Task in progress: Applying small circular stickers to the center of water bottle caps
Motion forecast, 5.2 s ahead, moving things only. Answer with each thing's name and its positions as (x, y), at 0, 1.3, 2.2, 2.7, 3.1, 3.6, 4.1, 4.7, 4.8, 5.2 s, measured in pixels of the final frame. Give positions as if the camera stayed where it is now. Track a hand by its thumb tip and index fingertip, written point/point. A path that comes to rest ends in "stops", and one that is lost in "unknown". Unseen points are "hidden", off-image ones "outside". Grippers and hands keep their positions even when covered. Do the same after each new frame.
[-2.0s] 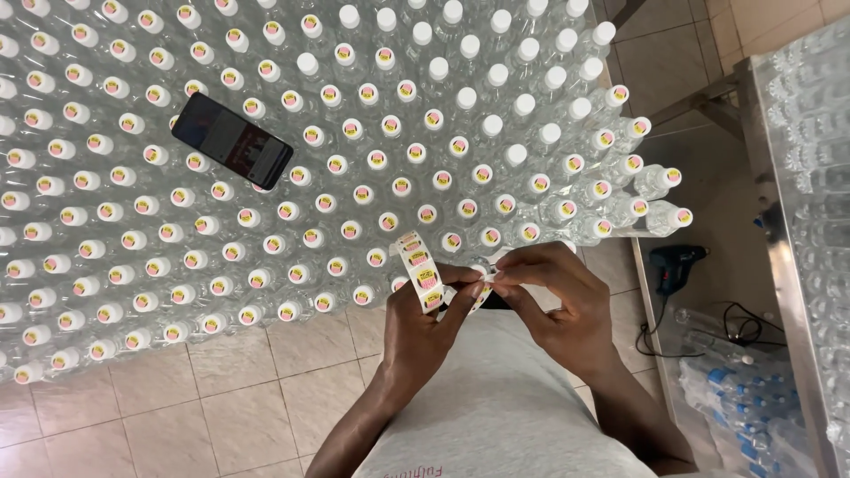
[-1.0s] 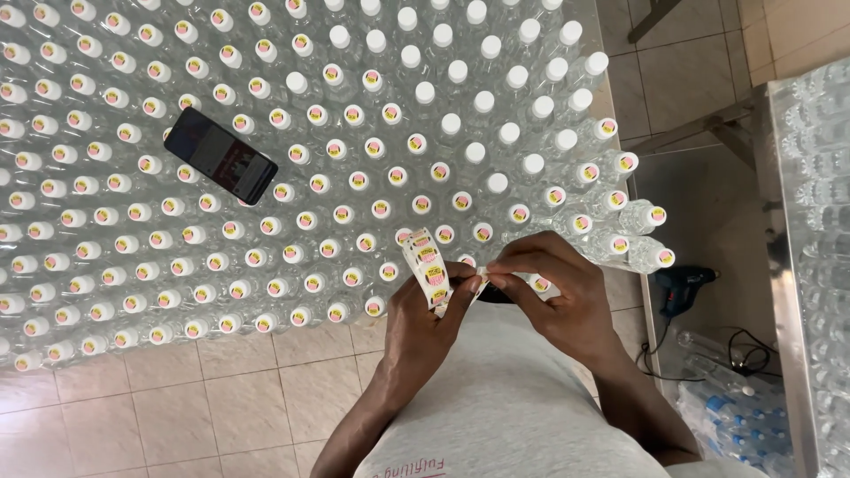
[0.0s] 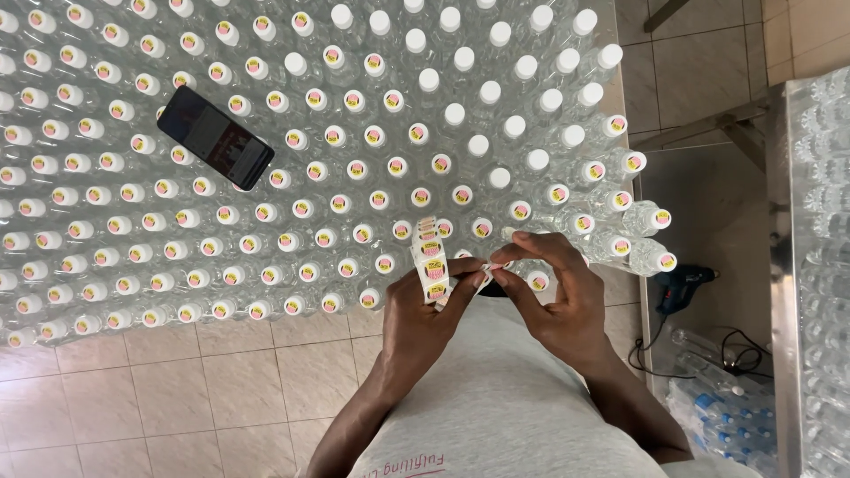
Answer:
strip of round stickers: (433, 266) (428, 260) (430, 261) (359, 295) (286, 321) (296, 311) (301, 311) (313, 307) stops
round pink and yellow sticker: hidden hidden (491, 268) (515, 188) (497, 177) stops
round pink and yellow sticker: hidden hidden hidden (523, 168) (503, 163) (520, 160) (537, 157) stops
left hand: (477, 278)/(476, 260) (489, 282)/(471, 281) (482, 273)/(475, 258) (430, 335)/(419, 329) (356, 392)/(358, 376) (369, 375)/(365, 363) (372, 374)/(369, 359) (387, 360)/(379, 354) (386, 362)/(379, 354) (394, 359)/(382, 356)
right hand: (494, 272)/(513, 234) (517, 287)/(565, 219) (495, 276)/(541, 214) (516, 182)/(548, 132) (500, 173)/(515, 128) (494, 170)/(498, 133) (546, 151)/(565, 116) (543, 157)/(539, 127) (543, 154)/(536, 124) (553, 145)/(578, 102)

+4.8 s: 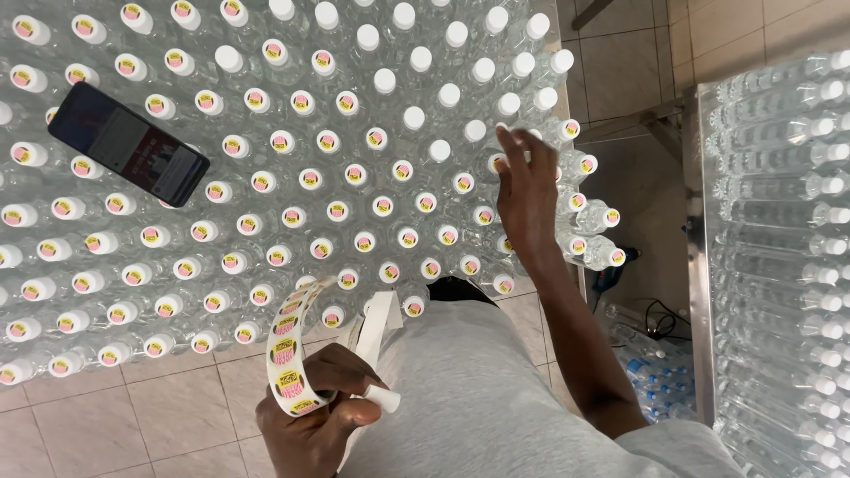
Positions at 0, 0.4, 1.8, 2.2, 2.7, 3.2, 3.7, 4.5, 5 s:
strip of round stickers: (284, 351) (287, 352) (290, 347) (290, 348) (293, 343) (299, 348) (299, 307) (315, 316) (323, 316)
left hand: (375, 404)/(363, 391) (382, 397)/(366, 393) (374, 397)/(364, 382) (374, 393)/(362, 381) (376, 381)/(366, 378) (381, 377)/(368, 372) (367, 302)/(364, 301) (373, 320)/(379, 304) (390, 326)/(380, 312)
right hand: (505, 159)/(500, 131) (514, 150)/(539, 109) (559, 109)/(559, 98) (553, 91)/(548, 92) (547, 96)/(547, 87) (559, 91)/(549, 95) (379, 329)/(375, 288) (388, 324)/(383, 319) (398, 334)/(402, 312)

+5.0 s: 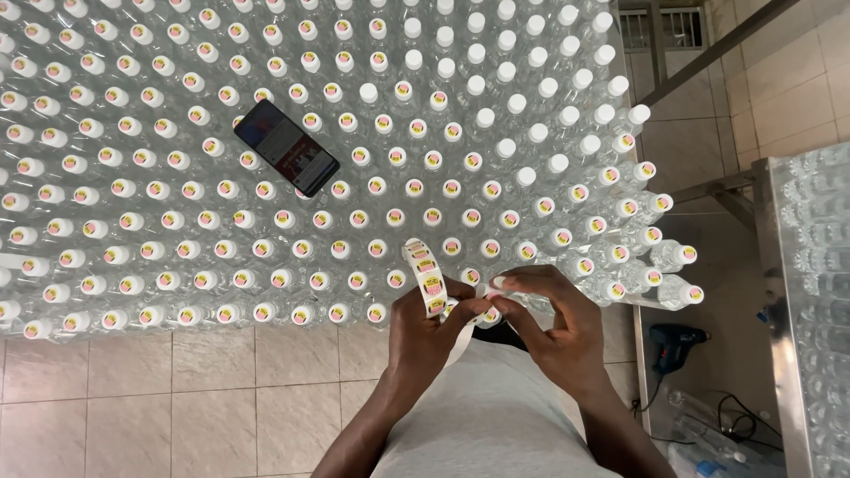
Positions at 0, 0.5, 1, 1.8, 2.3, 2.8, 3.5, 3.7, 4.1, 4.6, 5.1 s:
strip of round stickers: (430, 281) (438, 281) (454, 273) (476, 267) (490, 263) (491, 263) (380, 306) (376, 320) (373, 313) (378, 313) (380, 302)
left hand: (485, 300)/(476, 290) (496, 299)/(481, 290) (511, 301)/(490, 301) (525, 282)/(520, 269) (540, 289)/(525, 281) (534, 281)/(529, 267) (460, 339)/(449, 340) (452, 353)/(443, 352) (450, 350)/(440, 351) (453, 350)/(442, 342) (456, 341)/(447, 334)
right hand: (495, 304)/(504, 280) (514, 294)/(529, 267) (524, 300)/(558, 242) (547, 278)/(561, 241) (558, 281)/(590, 233) (550, 279)/(576, 233) (534, 176)/(547, 148) (529, 170)/(540, 145) (529, 168)/(522, 151) (552, 154)/(560, 133) (564, 159)/(574, 133)

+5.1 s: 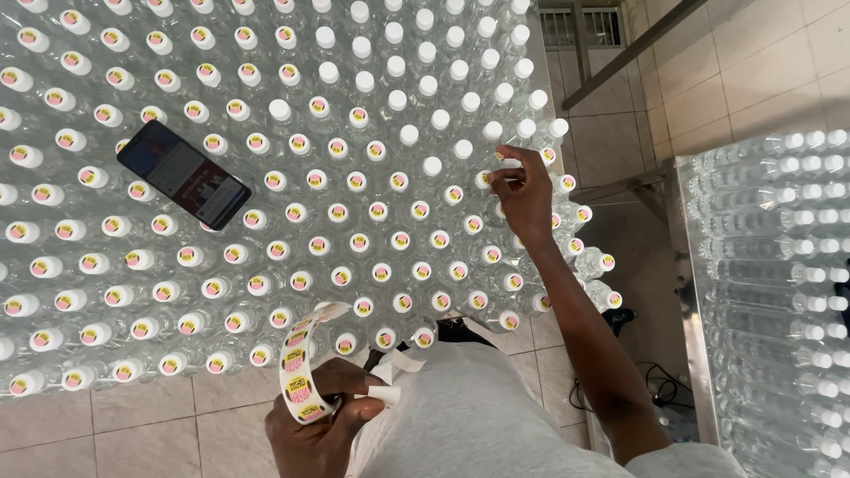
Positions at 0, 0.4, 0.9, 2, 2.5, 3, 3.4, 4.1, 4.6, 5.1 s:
strip of round stickers: (295, 364) (294, 363) (299, 364) hidden hidden (330, 352) (364, 336) (307, 336) (296, 357) (289, 335)
right hand: (492, 176)/(500, 151) (487, 172)/(496, 140) (519, 154)/(530, 134) (537, 138)/(541, 123) (558, 122)/(558, 119) (555, 124)/(560, 112) (571, 125)/(565, 115) (382, 348)/(375, 338) (348, 374)/(338, 363) (361, 355)/(358, 352)

